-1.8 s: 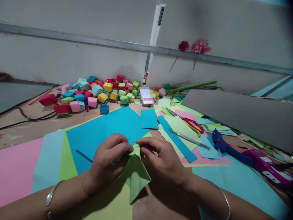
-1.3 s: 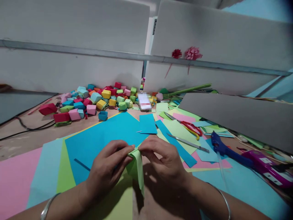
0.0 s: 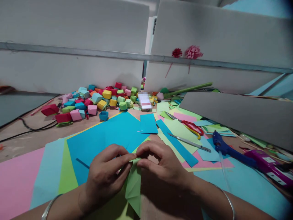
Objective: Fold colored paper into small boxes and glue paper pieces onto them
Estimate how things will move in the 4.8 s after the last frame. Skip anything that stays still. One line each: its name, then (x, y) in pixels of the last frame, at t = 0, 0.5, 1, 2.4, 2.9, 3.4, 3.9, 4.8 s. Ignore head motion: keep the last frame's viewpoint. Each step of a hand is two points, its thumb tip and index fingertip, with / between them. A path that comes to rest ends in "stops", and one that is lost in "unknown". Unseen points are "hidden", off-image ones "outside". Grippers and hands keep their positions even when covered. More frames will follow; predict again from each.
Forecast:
light green origami paper box: (134, 183) (135, 189) (140, 196) (130, 159) (138, 137) (126, 155) (128, 154) (132, 160)
left hand: (130, 160)/(137, 157) (133, 159)/(136, 157) (129, 162)/(139, 144) (135, 154)/(147, 162) (139, 158)/(127, 136) (134, 158)/(132, 150) (132, 155)/(128, 142) (131, 164)/(138, 160)
right hand: (138, 161)/(137, 158) (138, 158)/(137, 161) (144, 160)/(144, 168) (146, 149)/(148, 156) (140, 146)/(141, 149) (136, 161)/(141, 162) (140, 155)/(141, 158) (141, 158)/(140, 159)

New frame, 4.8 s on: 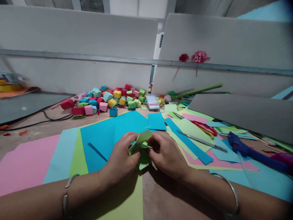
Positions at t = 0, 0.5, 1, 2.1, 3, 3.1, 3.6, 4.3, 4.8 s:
light green origami paper box: (142, 148) (146, 155) (149, 142) (147, 147) (151, 148) (152, 151) (147, 146) (150, 144) (153, 149)
left hand: (141, 151)/(148, 147) (140, 151)/(150, 151) (147, 145)/(141, 141) (141, 148)/(146, 145) (146, 140)/(147, 140) (147, 143)/(146, 140) (145, 140)/(145, 135) (146, 145)/(144, 137) (147, 144)/(145, 142)
right hand: (150, 148)/(149, 148) (149, 147)/(150, 152) (153, 141)/(151, 142) (149, 149)/(154, 153) (150, 144)/(147, 145) (151, 142)/(145, 144) (155, 139)/(147, 125) (155, 141)/(151, 143) (154, 140)/(160, 124)

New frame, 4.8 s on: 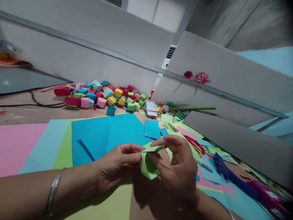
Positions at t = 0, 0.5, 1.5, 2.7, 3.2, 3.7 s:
light green origami paper box: (150, 161) (153, 168) (142, 178) (142, 182) (140, 183) (142, 180)
left hand: (146, 155)/(142, 152) (149, 158)/(147, 156) (143, 167)/(142, 165) (143, 150)/(155, 173) (142, 152)/(155, 182) (145, 154)/(156, 186)
right hand: (152, 151)/(163, 137) (153, 156)/(154, 137) (149, 169)/(148, 174) (148, 161)/(148, 174) (143, 167)/(146, 177) (149, 169)/(150, 177)

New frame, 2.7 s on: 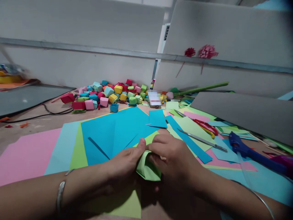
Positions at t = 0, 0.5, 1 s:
left hand: (146, 138)/(160, 157) (146, 141)/(162, 166) (148, 142)/(163, 169)
right hand: (151, 147)/(153, 159) (148, 153)/(153, 163) (154, 155)/(156, 162)

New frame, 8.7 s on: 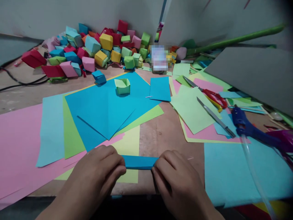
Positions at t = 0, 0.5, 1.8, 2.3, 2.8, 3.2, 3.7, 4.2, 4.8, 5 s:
long blue paper strip: (136, 163) (137, 162) (130, 161) (132, 162) (136, 163) (131, 163) (138, 154) (144, 139) stops
left hand: (125, 165)/(121, 173) (125, 159)/(115, 167) (108, 160)/(96, 167) (107, 169)/(107, 178) unknown
right hand: (159, 164)/(159, 177) (158, 163)/(163, 174) (161, 163)/(166, 170) (164, 164)/(162, 165) (179, 167)/(175, 170) (161, 176)/(150, 163) (165, 169)/(154, 157) (164, 156)/(156, 140) (178, 159)/(168, 144) (180, 159)/(168, 143)

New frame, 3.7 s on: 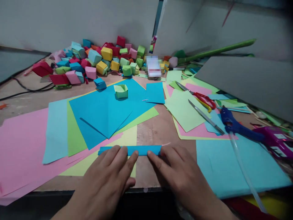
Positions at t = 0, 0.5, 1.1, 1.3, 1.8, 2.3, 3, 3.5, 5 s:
long blue paper strip: (135, 150) (141, 138) (143, 139) (143, 139) (142, 139) (142, 139) (145, 139) (143, 139) (150, 145)
left hand: (131, 174)/(137, 155) (142, 162)/(148, 142) (140, 161)/(148, 143) (139, 163)/(147, 144) (141, 164)/(147, 144) (139, 161)/(147, 144) (151, 172)/(146, 143) (126, 165)/(121, 141) (137, 148)/(137, 143)
right hand: (159, 162)/(150, 153) (159, 153)/(151, 138) (172, 155)/(163, 141) (174, 154)/(163, 140) (182, 158)/(172, 144) (169, 158)/(160, 142) (169, 154)/(160, 142) (171, 154)/(160, 142) (167, 151)/(165, 149)

